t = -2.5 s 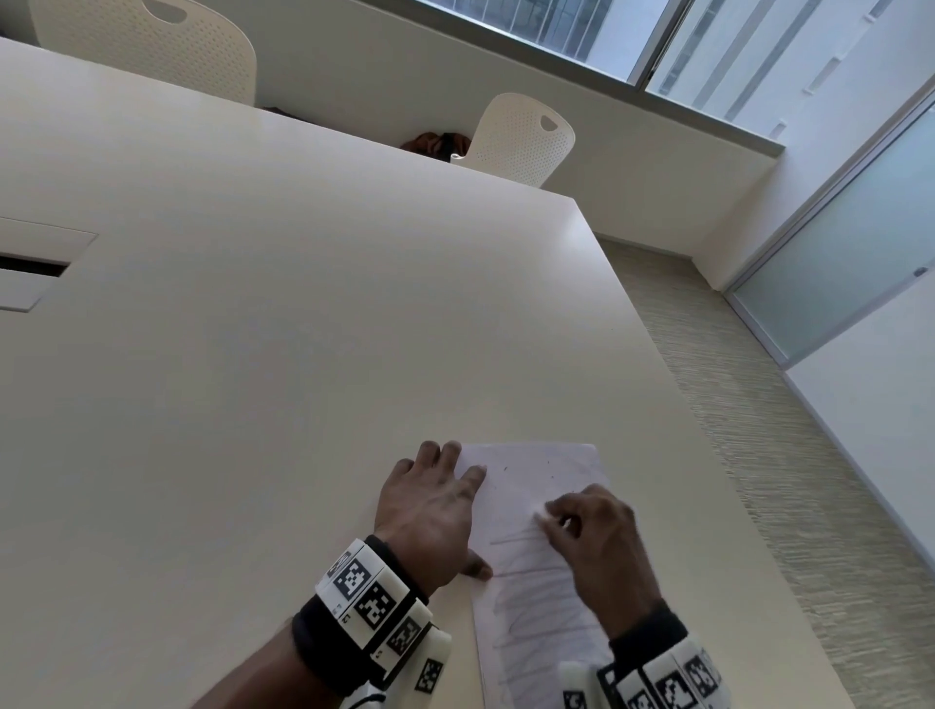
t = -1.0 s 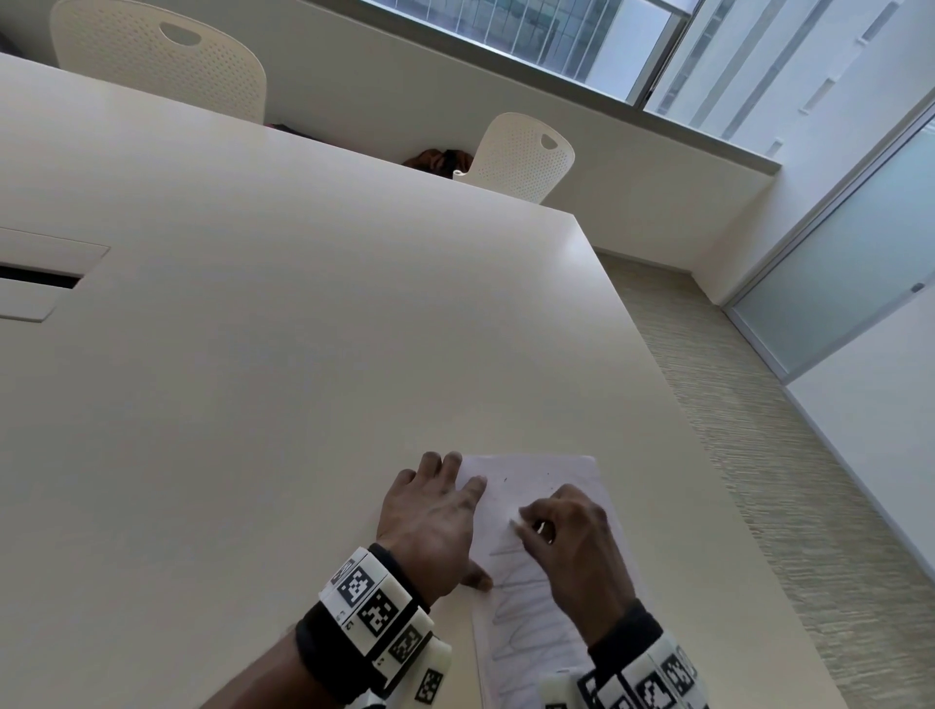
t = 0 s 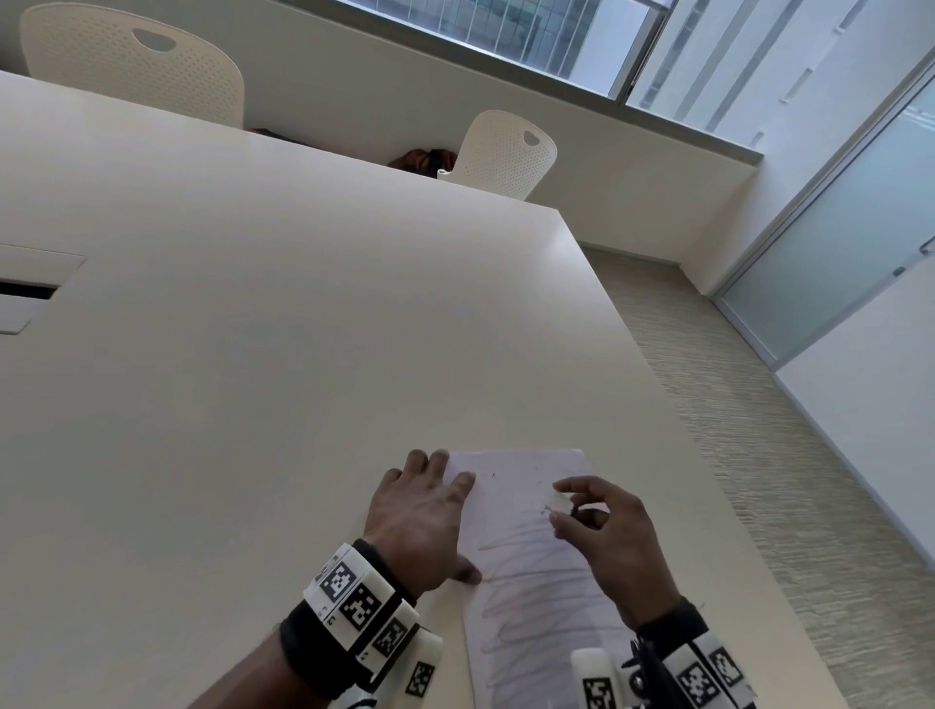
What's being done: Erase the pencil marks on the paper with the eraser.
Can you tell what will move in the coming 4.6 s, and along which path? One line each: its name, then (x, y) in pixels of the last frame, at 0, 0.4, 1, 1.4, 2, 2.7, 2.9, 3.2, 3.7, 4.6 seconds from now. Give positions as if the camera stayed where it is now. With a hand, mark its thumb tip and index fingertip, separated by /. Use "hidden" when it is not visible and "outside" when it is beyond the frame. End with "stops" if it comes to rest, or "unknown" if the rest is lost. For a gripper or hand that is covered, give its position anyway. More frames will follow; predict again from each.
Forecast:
small white eraser: (560, 501) (543, 507) (551, 505) (555, 501) (505, 530) (543, 513) (582, 504) (536, 506) (575, 496) (586, 499)
left hand: (489, 565)/(474, 460) (530, 564)/(509, 464) (531, 571)/(504, 454) stops
right hand: (552, 517)/(557, 492) (537, 511)/(543, 508) (537, 504)/(549, 518) (543, 495)/(555, 515) (497, 533)/(506, 541) (532, 517)/(548, 536) (574, 503)/(591, 524) (535, 506)/(551, 528) (564, 495)/(583, 516) (574, 500)/(591, 516)

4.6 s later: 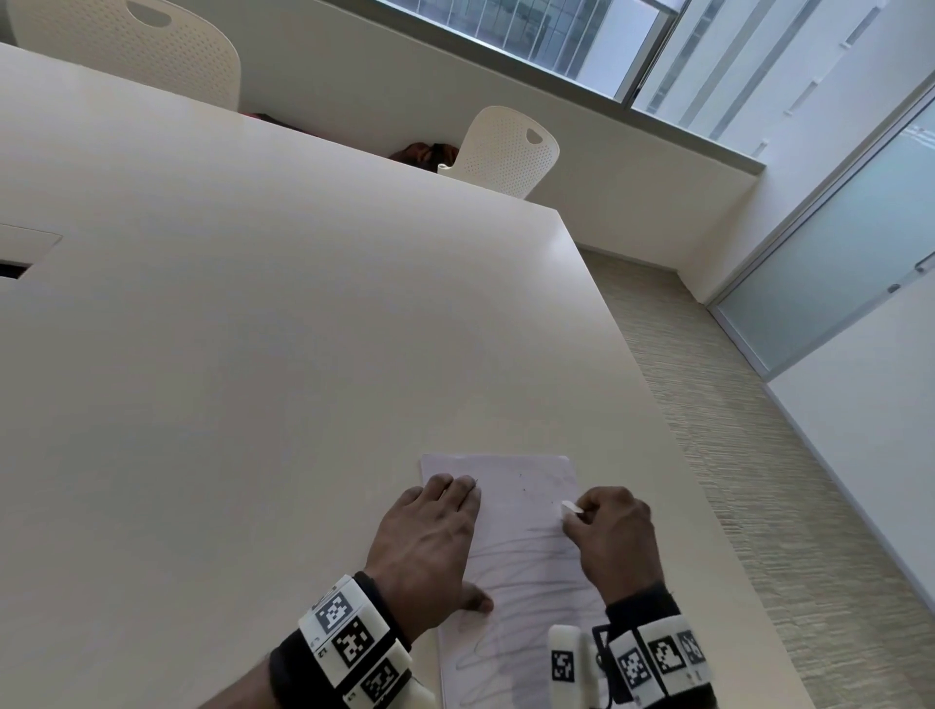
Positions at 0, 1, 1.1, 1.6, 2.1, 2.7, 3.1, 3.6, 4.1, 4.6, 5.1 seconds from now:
small white eraser: (571, 509) (498, 537) (569, 515) (574, 515) (557, 512) (526, 523) (531, 524) (571, 522) (600, 525) (558, 532) (574, 529)
right hand: (558, 510)/(575, 527) (488, 543)/(502, 552) (564, 513)/(580, 532) (574, 515)/(591, 536) (556, 507)/(572, 527) (525, 525)/(545, 546) (532, 527)/(552, 547) (560, 523)/(578, 544) (584, 528)/(606, 554) (557, 533)/(579, 558) (568, 524)/(589, 551)

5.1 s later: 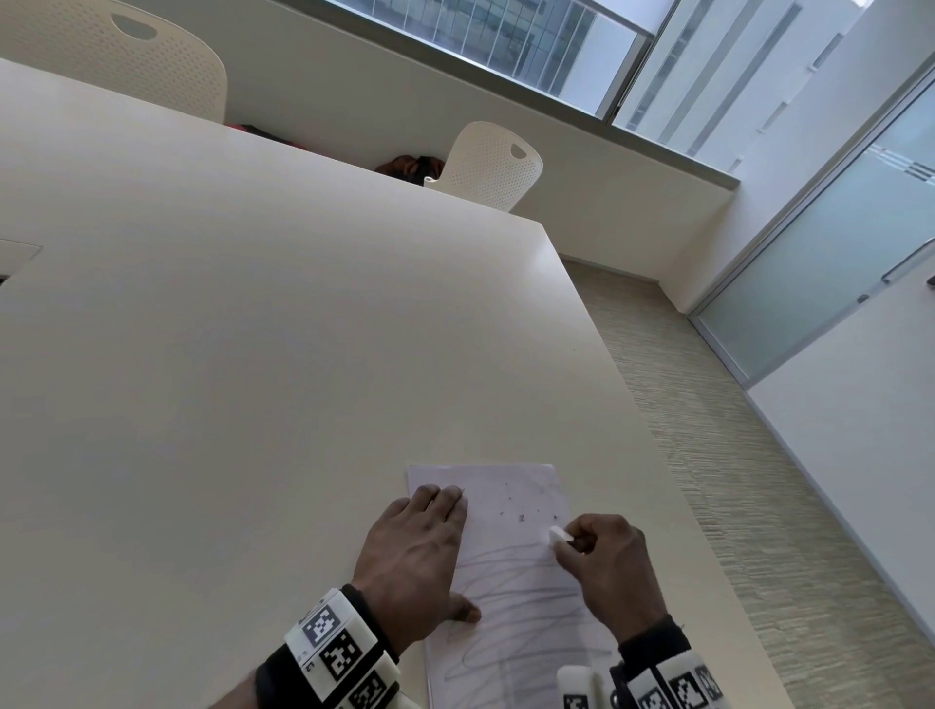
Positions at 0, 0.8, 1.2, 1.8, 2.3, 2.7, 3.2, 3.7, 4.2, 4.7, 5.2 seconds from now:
small white eraser: (560, 537) (542, 537) (570, 527) (568, 540) (575, 541) (576, 535) (549, 550) (570, 538) (555, 552) (540, 532) (499, 544)
right hand: (553, 533)/(574, 559) (538, 535)/(560, 561) (555, 525)/(573, 550) (562, 537)/(578, 561) (565, 536)/(579, 557) (568, 535)/(580, 551) (543, 553)/(561, 572) (557, 538)/(573, 560) (549, 548)/(566, 570) (528, 530)/(544, 552) (497, 540)/(515, 561)

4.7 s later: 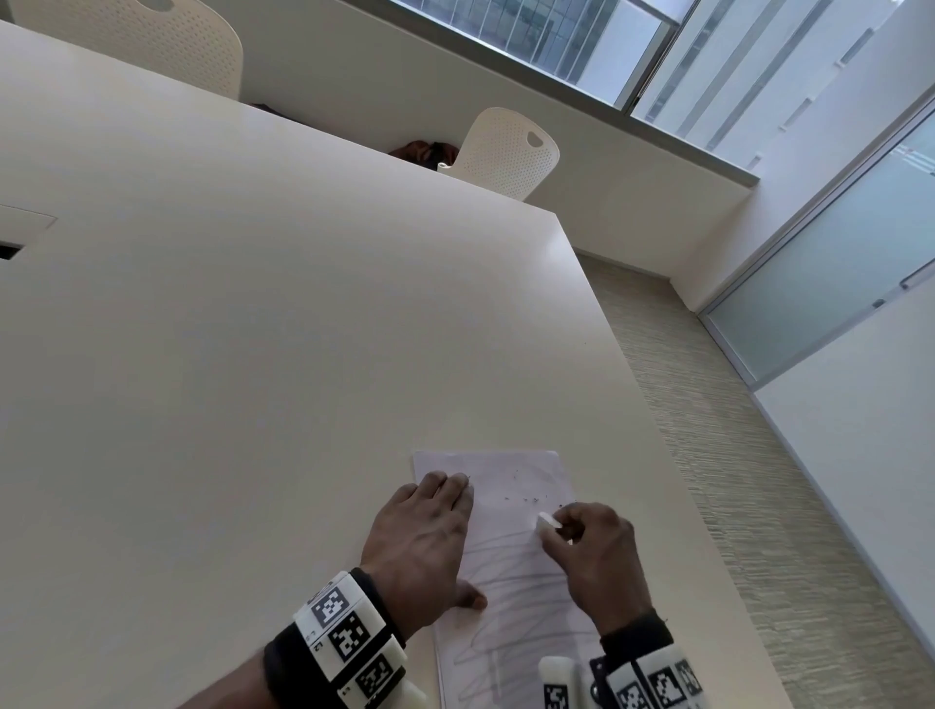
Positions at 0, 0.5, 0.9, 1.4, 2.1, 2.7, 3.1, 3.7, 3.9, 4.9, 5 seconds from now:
small white eraser: (546, 523) (505, 533) (543, 523) (550, 531) (555, 535) (503, 542) (472, 552) (483, 531) (488, 527) (476, 552) (507, 543)
left hand: (501, 581)/(479, 457) (501, 579)/(479, 456) (501, 582)/(478, 457) (502, 581)/(480, 456) (501, 582)/(479, 457) (478, 598)/(468, 458) stops
right hand: (534, 520)/(550, 544) (503, 529)/(520, 551) (533, 520)/(551, 544) (538, 533)/(559, 556) (538, 538)/(563, 563) (487, 546)/(504, 566) (466, 546)/(478, 558) (470, 538)/(481, 544) (479, 528)/(489, 536) (473, 550)/(486, 564) (496, 542)/(507, 559)

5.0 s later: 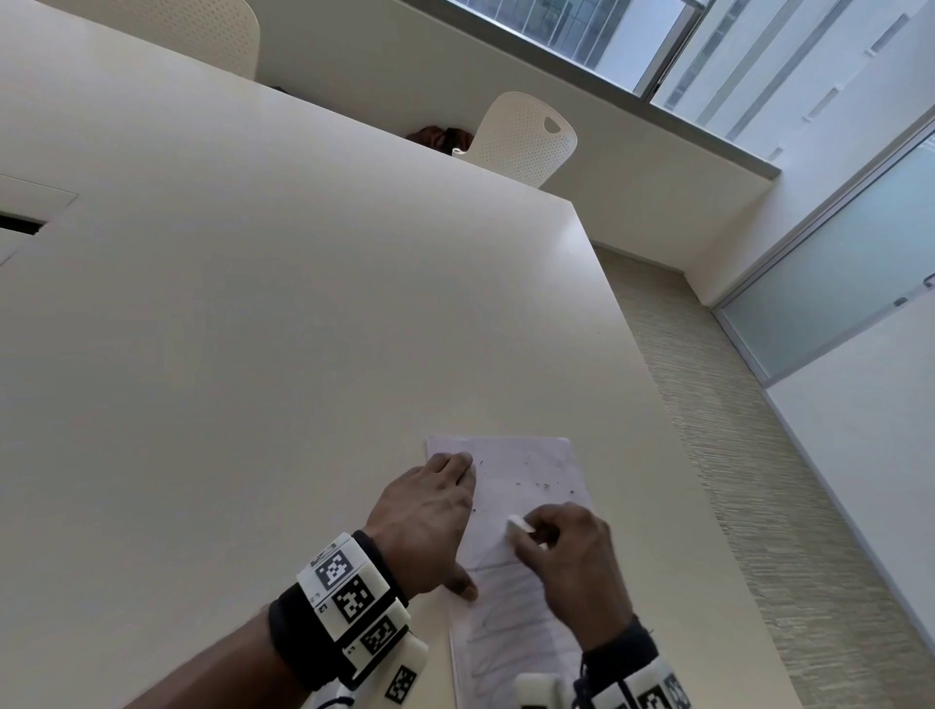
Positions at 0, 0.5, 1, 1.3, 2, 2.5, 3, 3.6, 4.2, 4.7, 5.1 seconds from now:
small white eraser: (519, 526) (535, 530) (520, 535) (479, 565) (472, 569) (531, 546) (528, 557) (502, 566) (554, 552) (544, 547) (533, 550)
left hand: (488, 582)/(479, 443) (488, 580)/(480, 443) (485, 581)/(470, 466) (493, 602)/(469, 459) stops
right hand: (508, 525)/(519, 542) (519, 535)/(533, 550) (508, 533)/(520, 548) (472, 568)/(482, 573) (465, 574)/(475, 579) (516, 544)/(528, 561) (515, 562)/(528, 576) (493, 569)/(509, 590) (543, 553)/(557, 570) (527, 554)/(542, 573) (522, 554)/(534, 569)

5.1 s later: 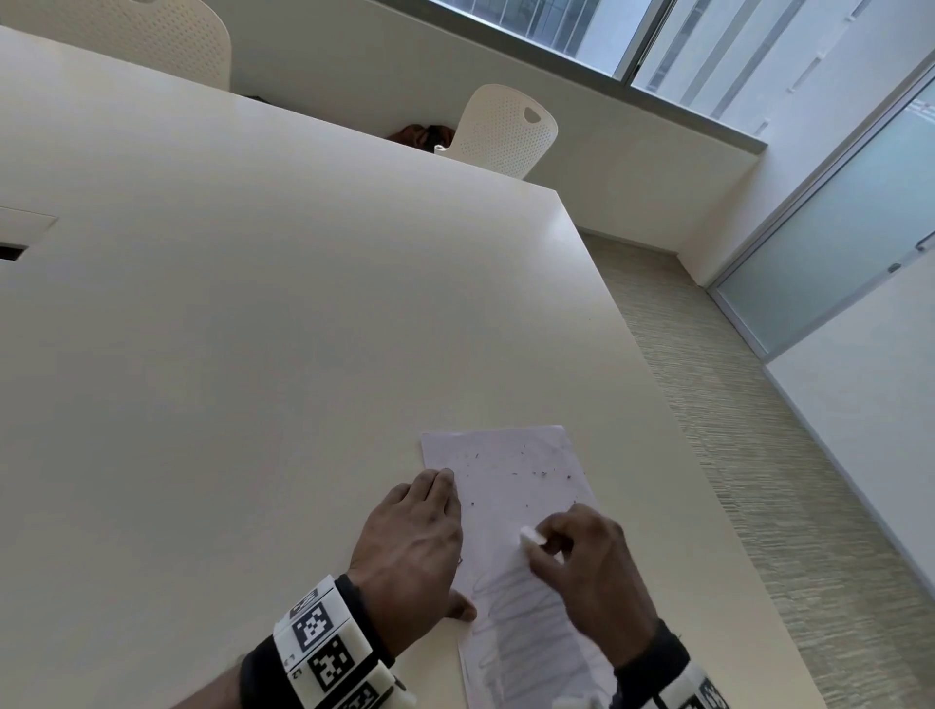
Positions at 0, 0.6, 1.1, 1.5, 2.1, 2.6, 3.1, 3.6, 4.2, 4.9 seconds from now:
small white eraser: (532, 538) (550, 512) (499, 532) (570, 516) (594, 507) (579, 519) (588, 520) (596, 523) (493, 578) (490, 580)
left hand: (494, 591)/(463, 454) (493, 594)/(462, 455) (492, 592)/(462, 456) (492, 593)/(461, 455) (495, 592)/(462, 454) (496, 591)/(464, 454) (497, 593)/(464, 455) (492, 594)/(471, 460) (493, 629)/(480, 480) (492, 631)/(478, 482)
right hand: (521, 543)/(534, 557) (536, 513)/(550, 533) (491, 538)/(506, 555) (562, 518)/(585, 543) (583, 506)/(600, 529) (572, 523)/(590, 545) (578, 521)/(595, 543) (583, 527)/(603, 550) (481, 585)/(489, 589) (474, 588)/(483, 591)

